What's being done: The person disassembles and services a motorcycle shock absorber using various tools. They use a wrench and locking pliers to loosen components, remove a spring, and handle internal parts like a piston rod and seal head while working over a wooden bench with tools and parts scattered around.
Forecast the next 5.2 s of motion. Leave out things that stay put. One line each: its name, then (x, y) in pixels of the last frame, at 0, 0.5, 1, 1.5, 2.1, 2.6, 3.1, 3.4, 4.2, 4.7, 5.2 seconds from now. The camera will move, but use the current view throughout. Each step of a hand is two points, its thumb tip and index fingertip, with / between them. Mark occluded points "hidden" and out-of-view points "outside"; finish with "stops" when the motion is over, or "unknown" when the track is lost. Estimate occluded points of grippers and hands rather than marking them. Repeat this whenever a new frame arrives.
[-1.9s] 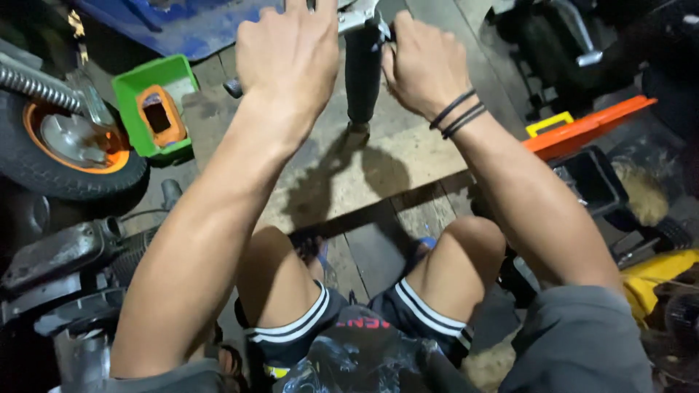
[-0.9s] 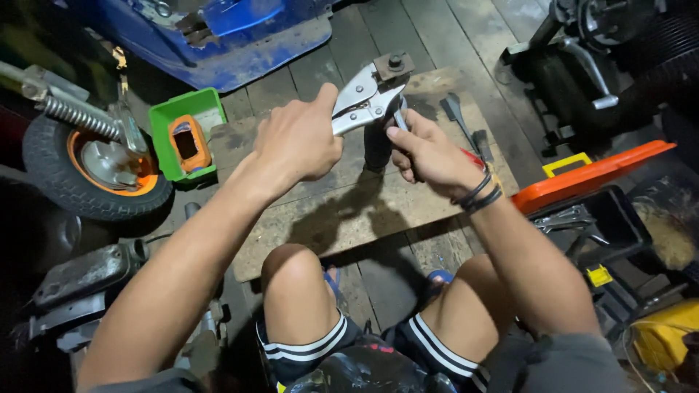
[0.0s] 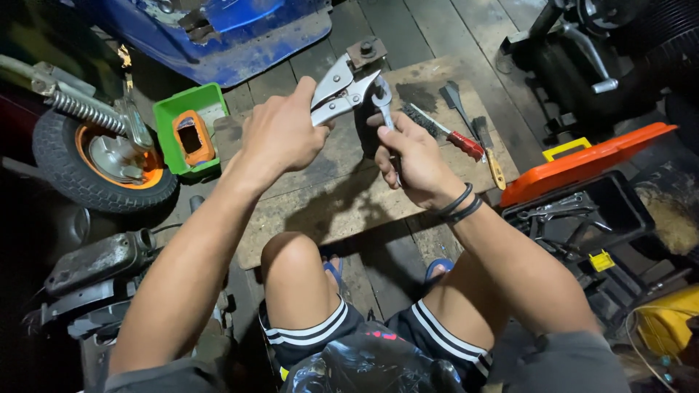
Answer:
shock absorber with purple coil spring: (369, 116) (365, 115) (365, 116) (369, 116) (320, 109) (299, 138) (320, 159) (330, 169) (342, 171) stops
silver locking pliers: (335, 93) (329, 95) (330, 102) (333, 104) (248, 113) (225, 168) (272, 222) (282, 223) (289, 233) stops
small open-end wrench: (389, 127) (379, 120) (378, 120) (379, 120) (399, 169) (409, 171) stops
left hand: (322, 129)/(312, 108) (318, 129)/(308, 109) (316, 136)/(311, 113) (315, 131)/(309, 112) (278, 139)/(254, 130) (246, 194)/(236, 183) (288, 211)/(286, 221) (275, 213)/(298, 215) (306, 247)/(313, 242) (317, 249)/(323, 247) (312, 254)/(323, 249)
right hand: (383, 130)/(371, 123) (370, 117)/(360, 115) (369, 121)/(364, 125) (370, 128)/(362, 126) (403, 172)/(406, 168) (338, 170)/(337, 128) (361, 143)/(346, 132) (370, 146)/(357, 141) (303, 250)/(309, 243) (303, 254)/(319, 243) (293, 248)/(310, 245)

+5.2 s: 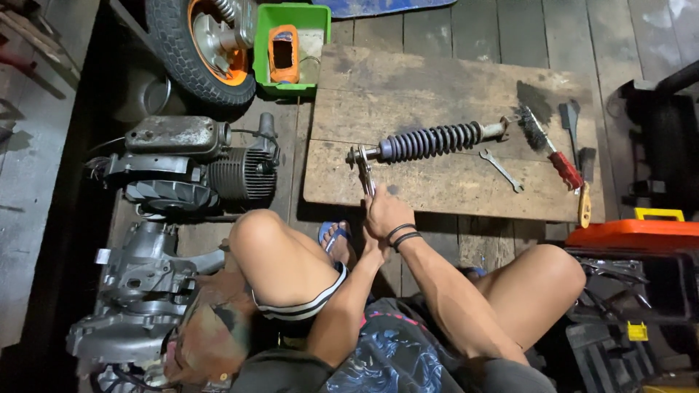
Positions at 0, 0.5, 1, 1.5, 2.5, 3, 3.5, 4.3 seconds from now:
shock absorber with purple coil spring: (430, 142) (430, 142) (430, 142) (436, 144) (420, 124) (468, 131) stops
silver locking pliers: (367, 180) (369, 177) (379, 189) (386, 191) (447, 167) (464, 151) stops
left hand: (364, 210)/(374, 210) (355, 207)/(370, 200) (380, 212)/(393, 224) (364, 174)/(349, 154) (353, 122)/(343, 118) (470, 128)/(461, 108) (615, 264)/(581, 240) (612, 288)/(608, 281)
right hand: (365, 196)/(378, 200) (373, 200)/(383, 200) (387, 200)/(401, 205) (396, 196)/(412, 198) (447, 188)/(444, 188) (469, 209)/(467, 198) outside (654, 279)/(693, 270)

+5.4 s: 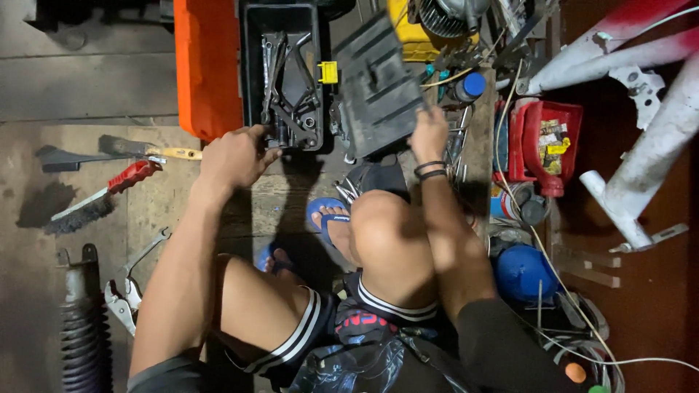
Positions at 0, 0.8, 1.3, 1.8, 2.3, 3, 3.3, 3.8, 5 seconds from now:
black plastic toolbox tray: (377, 85) (392, 47) (396, 55) (394, 55) (359, 76) (357, 97) stops
black fabric tool pouch: (377, 180) (377, 180) (377, 180) (377, 180) (377, 180) (377, 180) (388, 192) (377, 192) (378, 191)
left hand: (275, 154)/(266, 136) (266, 157)/(255, 136) (264, 159)/(253, 137) (265, 160)/(254, 137) (262, 165)/(252, 145) (365, 176)/(372, 159) (360, 198)/(359, 185) (363, 202)/(345, 180) (351, 206)/(347, 201)
right hand: (419, 113)/(424, 111) (430, 102)/(437, 97) (430, 104)/(437, 100) (417, 106)/(434, 101) (373, 113)/(392, 112) (469, 232)/(480, 226) (468, 232)/(481, 223) (471, 230)/(479, 229) (415, 188)/(414, 176)

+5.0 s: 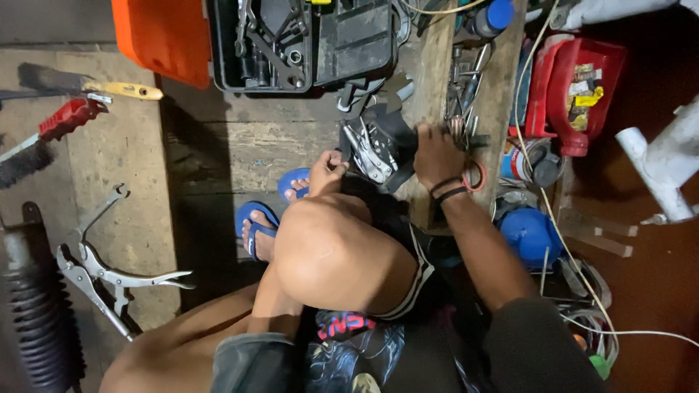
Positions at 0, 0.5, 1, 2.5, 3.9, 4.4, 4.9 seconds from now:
larger open-end wrench: hidden hidden hidden hidden (368, 139) (140, 139) (46, 372)
left hand: (346, 164)/(341, 157) (358, 166)/(353, 159) (353, 168)/(348, 162) (342, 164)/(340, 156) (339, 158)/(332, 153) (201, 217)/(192, 192) outside
right hand: (422, 146)/(421, 131) (384, 148)/(392, 158) (409, 150)/(416, 162) (368, 166)/(371, 171) (359, 131)/(365, 129) (167, 162)/(147, 148) (59, 368)/(48, 357)

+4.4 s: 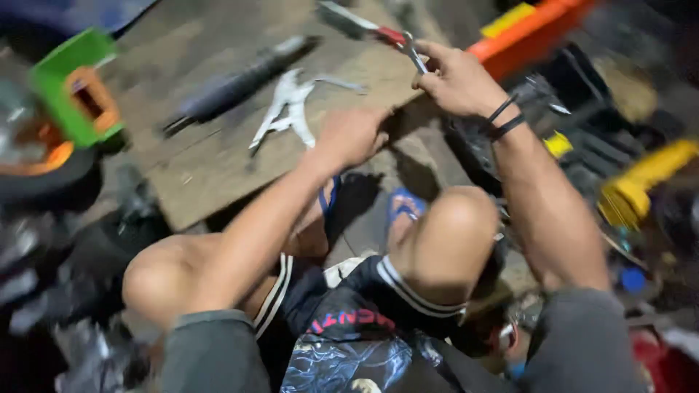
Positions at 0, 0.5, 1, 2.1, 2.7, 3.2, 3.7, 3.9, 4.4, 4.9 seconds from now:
shock absorber with purple coil spring: (235, 87) (235, 87) (201, 124) (186, 99) (182, 97) (195, 99) (210, 98) (207, 110) (200, 104) (202, 100)
larger open-end wrench: (417, 60) (196, 141) (183, 183) (139, 138) (155, 137) (172, 143) (172, 128) (178, 120) (174, 145) (161, 117)
left hand: (376, 135)/(384, 117) (117, 195)/(104, 183) (149, 188)/(139, 185) (146, 166)/(135, 178) (134, 161)/(126, 169) (148, 158)/(136, 165) (183, 167)/(163, 155) (173, 158)/(164, 156) (142, 150)/(136, 155) (145, 160)/(135, 149)
right hand: (416, 84)/(410, 68) (208, 146)/(204, 134) (201, 187)/(187, 174) (152, 140)/(154, 135) (176, 147)/(167, 140) (201, 153)/(180, 145) (183, 126)/(193, 120) (174, 124)/(187, 106) (209, 151)/(178, 139) (193, 135)/(174, 121)

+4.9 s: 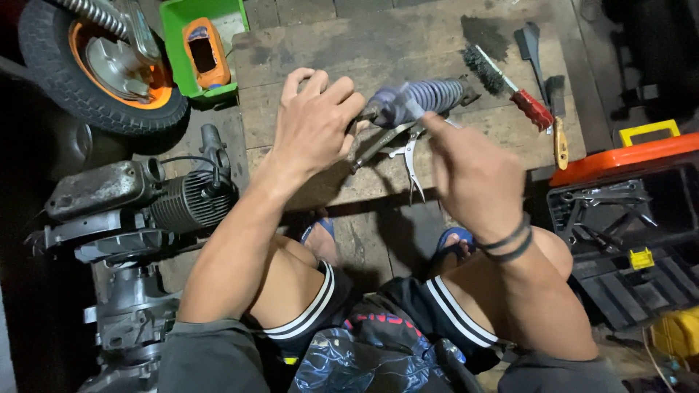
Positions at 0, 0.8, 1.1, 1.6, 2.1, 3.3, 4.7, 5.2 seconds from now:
shock absorber with purple coil spring: (415, 100) (414, 101) (412, 98) (406, 103) (401, 90) (322, 81) (338, 100) (345, 104)
larger open-end wrench: (421, 114) (419, 130) (406, 121) (399, 91) (396, 107) (474, 76) (468, 130) (465, 124)
left hand: (348, 120)/(351, 108) (355, 119)/(342, 113) (355, 111)/(342, 115) (351, 101)/(346, 113) (348, 99)/(338, 105) (308, 1)/(269, 16) (366, 113)/(335, 72) (366, 117)/(338, 74)
right hand: (432, 145)/(425, 123) (437, 160)/(430, 143) (425, 135)/(418, 123) (404, 91)/(400, 79) (406, 107)/(409, 106) (481, 96)/(483, 77) (462, 135)/(466, 111) (465, 135)/(465, 116)

